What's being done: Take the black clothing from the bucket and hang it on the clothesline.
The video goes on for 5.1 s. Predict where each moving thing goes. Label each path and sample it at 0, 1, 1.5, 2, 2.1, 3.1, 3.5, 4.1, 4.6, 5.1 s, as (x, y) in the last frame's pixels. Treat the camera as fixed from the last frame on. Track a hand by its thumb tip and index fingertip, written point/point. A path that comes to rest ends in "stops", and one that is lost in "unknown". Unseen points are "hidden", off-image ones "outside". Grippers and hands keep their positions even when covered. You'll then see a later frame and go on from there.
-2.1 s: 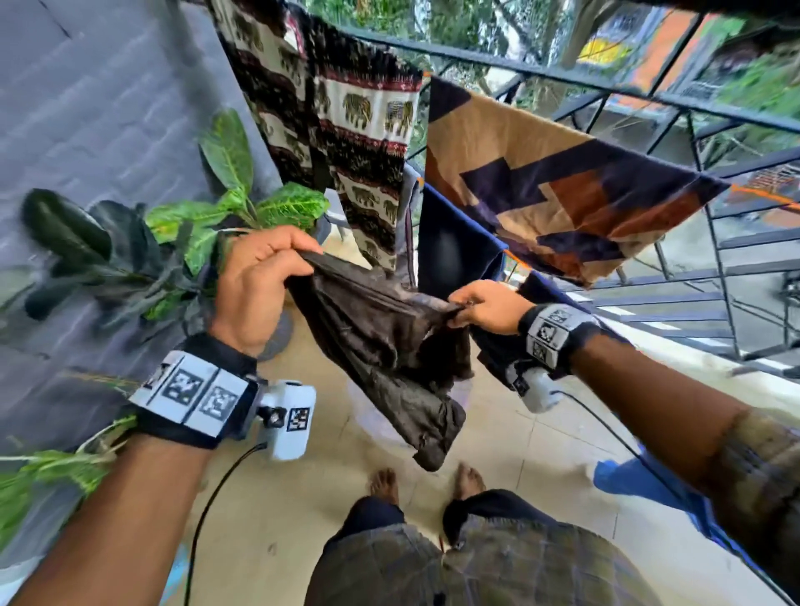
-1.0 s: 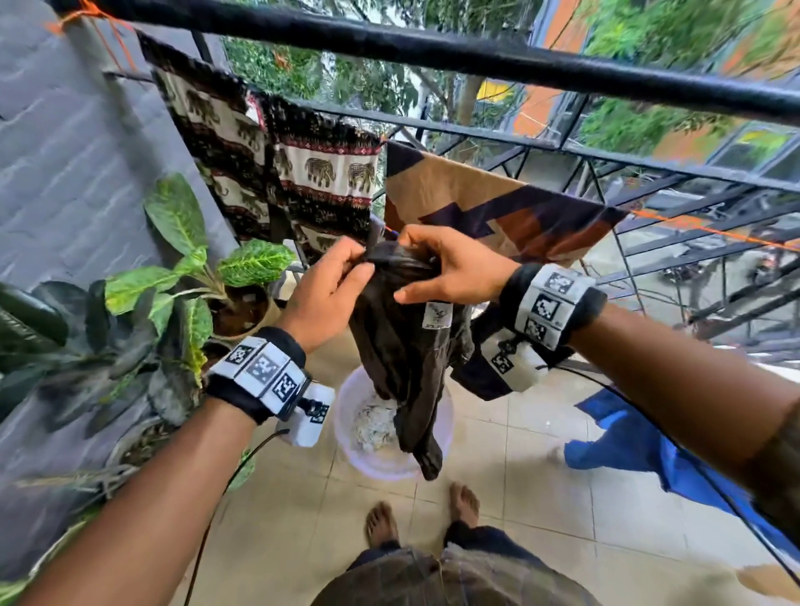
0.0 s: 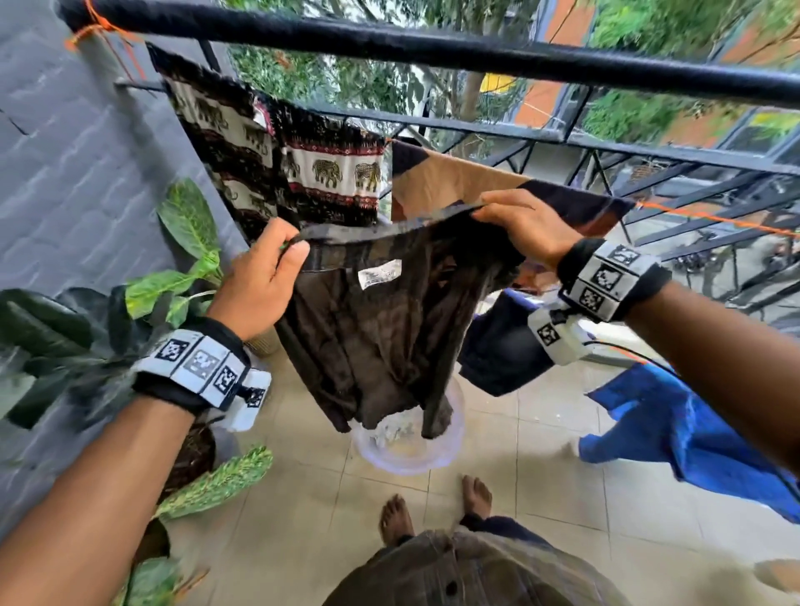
black shirt: (385, 319) hidden hidden outside outside (697, 246) (694, 268) (679, 270) (690, 272) outside

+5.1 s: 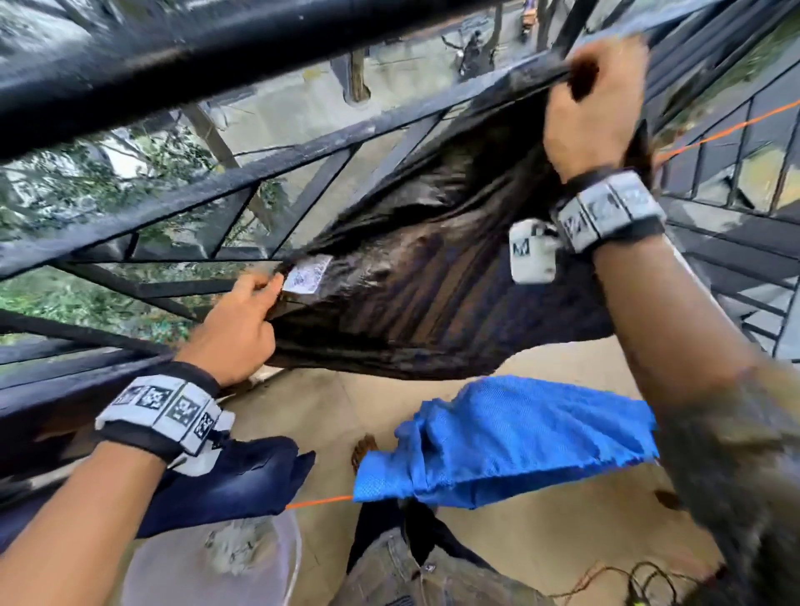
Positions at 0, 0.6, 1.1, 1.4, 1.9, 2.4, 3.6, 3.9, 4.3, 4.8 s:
black shirt: (456, 256) (414, 293) (431, 279) (480, 269) (495, 250) (483, 263) (471, 267) (470, 265) (463, 262) (458, 276)
left hand: (261, 322)/(279, 284) (281, 329)/(291, 333) (352, 298)/(335, 277) (417, 265)/(427, 257) (405, 258)/(398, 255) (390, 274)/(394, 269) (341, 297)/(339, 286) (327, 301)/(327, 288) (283, 307)/(281, 293) (268, 351)/(270, 309)
right hand: (569, 89)/(567, 66) (605, 248)/(607, 227) (546, 228)/(552, 223) (670, 193)/(662, 202) (669, 93)/(688, 91) (622, 197)/(617, 201) (656, 175)/(649, 170) (650, 171)/(638, 166) (647, 168)/(627, 163) (648, 183)/(643, 169)

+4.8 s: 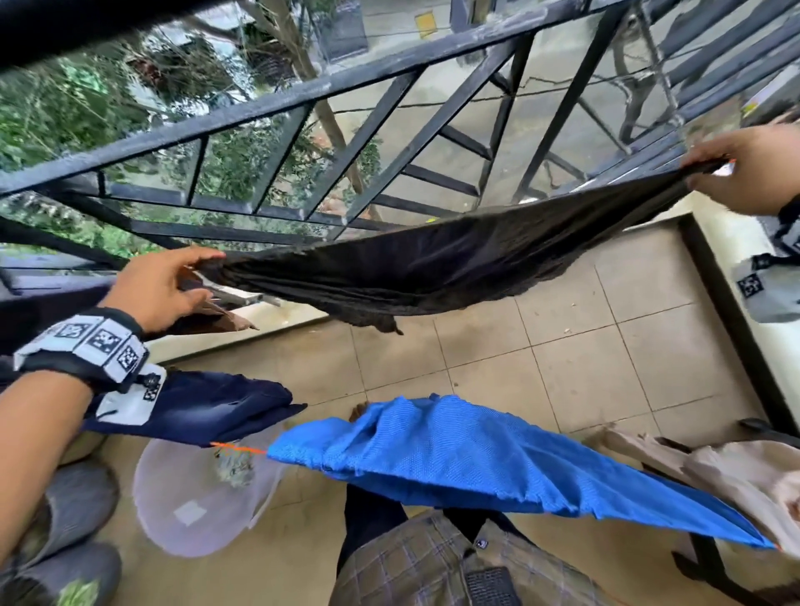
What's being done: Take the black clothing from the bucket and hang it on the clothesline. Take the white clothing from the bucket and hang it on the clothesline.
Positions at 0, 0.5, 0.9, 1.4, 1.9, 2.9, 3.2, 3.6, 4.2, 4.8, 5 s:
black shirt: (438, 262) (430, 254) (403, 255) (427, 266) (405, 255) (351, 267) stops
white buttoned shirt: (232, 466) (232, 466) (232, 466) (232, 466) (232, 466) (232, 466) (232, 466) (220, 464) (209, 473) (71, 560) (66, 579)
left hand: (209, 300)/(219, 261) (230, 265)/(234, 252) (172, 273)/(177, 261) (169, 287)/(178, 275) (168, 308)/(172, 280) outside outside/(90, 598) (159, 539)/(131, 517) (163, 535)/(141, 513) (110, 593)/(94, 550) (95, 588)/(74, 554)
right hand: (695, 183)/(696, 164) (602, 182)/(614, 179) (588, 191)/(578, 180) (672, 191)/(659, 177) (578, 183)/(581, 164) (81, 599)/(95, 597) (154, 522)/(157, 527) (218, 471)/(217, 449) (206, 466)/(215, 462) (82, 570)/(67, 581) (24, 593)/(38, 592)

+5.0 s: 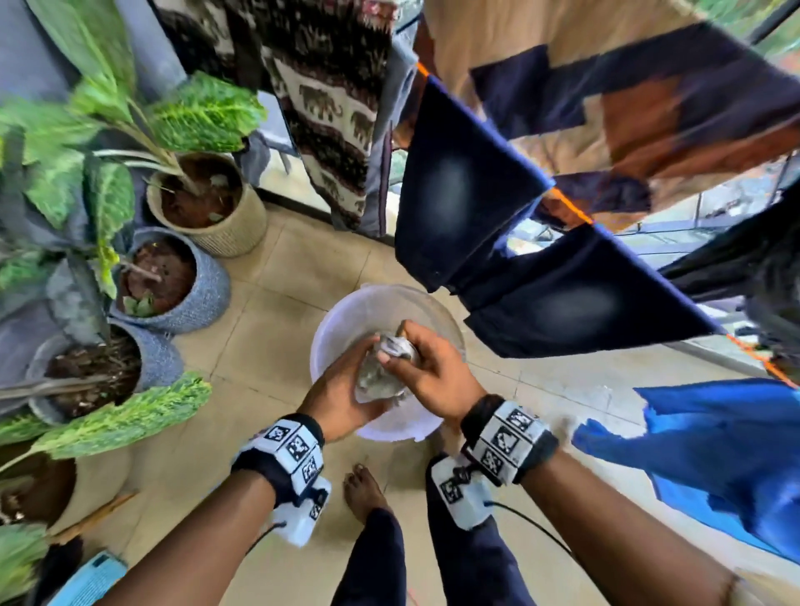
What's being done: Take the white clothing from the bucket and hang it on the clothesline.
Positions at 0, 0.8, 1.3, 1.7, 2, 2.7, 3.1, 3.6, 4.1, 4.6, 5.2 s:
white buttoned shirt: (385, 369) (473, 388) (478, 405) (428, 410) (459, 413) (523, 316) (468, 388) (504, 411) (446, 346) (457, 352) (513, 323)
left hand: (391, 400)/(389, 348) (439, 301)/(403, 319) unknown
right hand: (383, 353)/(405, 363) (481, 298)/(463, 305) (494, 307)/(465, 284) (509, 324)/(510, 346) (516, 256)/(516, 309) (676, 77)/(678, 164) (557, 239)/(558, 239) (509, 349)/(495, 334) (511, 378)/(549, 390) (556, 309)/(580, 335) (670, 168)/(729, 208)

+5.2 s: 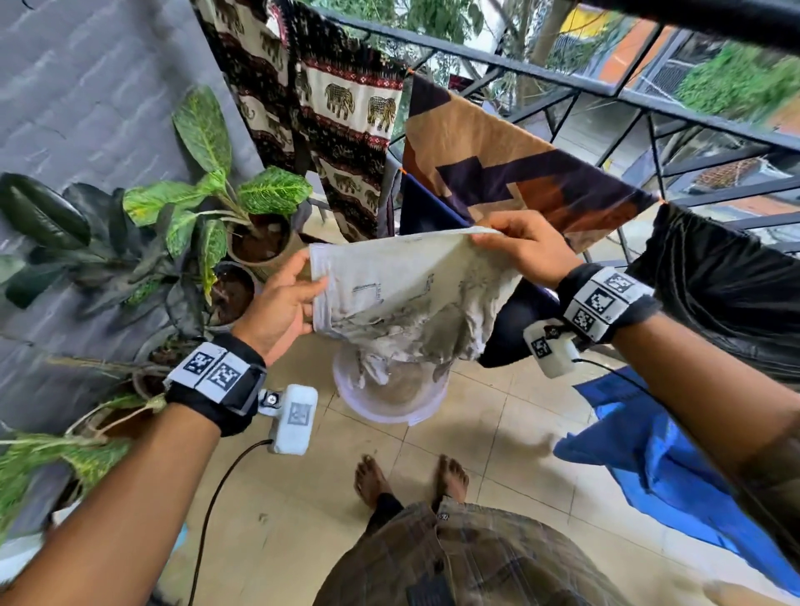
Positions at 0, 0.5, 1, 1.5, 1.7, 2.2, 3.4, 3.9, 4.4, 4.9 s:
white buttoned shirt: (410, 297) (436, 316) (443, 330) (454, 309) (444, 316) (405, 327) (445, 321) (427, 346) (421, 333) (405, 355)
left hand: (328, 282)/(337, 251) (442, 351)/(463, 316) (430, 348)/(439, 337) (429, 300)/(428, 299) (408, 310)/(389, 309) (387, 263)/(351, 271) (434, 370)/(407, 377) (428, 311)/(425, 315) (417, 294)/(423, 289) (413, 315)/(408, 326)
right hand: (471, 237)/(479, 252) (424, 284)/(434, 306) (467, 308)/(447, 311) (470, 254)/(462, 259) (500, 259)/(490, 253) (488, 273)/(454, 256) (440, 254)/(461, 254) (447, 277)/(432, 263) (434, 297)/(436, 279) (421, 331)/(422, 319)

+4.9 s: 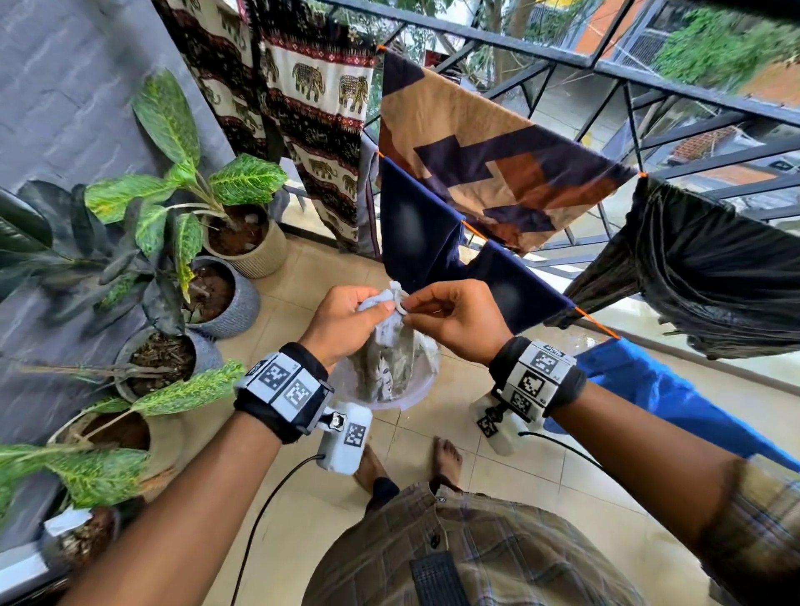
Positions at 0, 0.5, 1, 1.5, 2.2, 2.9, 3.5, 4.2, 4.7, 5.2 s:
white buttoned shirt: (390, 344) (395, 337) (393, 333) (394, 332) (390, 331) (379, 342) (409, 309) (397, 297) (384, 287) (397, 306)
left hand: (395, 302)/(392, 314) (390, 296)/(387, 314) (389, 291)/(392, 290) (384, 291)/(385, 291) (390, 291)/(396, 300) (392, 313)/(397, 327) (376, 257)/(385, 262) (319, 278)/(302, 277) (260, 275)/(295, 265) (314, 216)/(286, 247)
right hand: (404, 318)/(405, 307) (406, 296)/(407, 304) (407, 301)/(399, 300) (396, 294)/(398, 302) (407, 292)/(399, 285) (397, 312)/(390, 326) (443, 284)/(444, 289) (443, 280)/(458, 291) (465, 192)/(479, 182) (529, 264)/(534, 244)

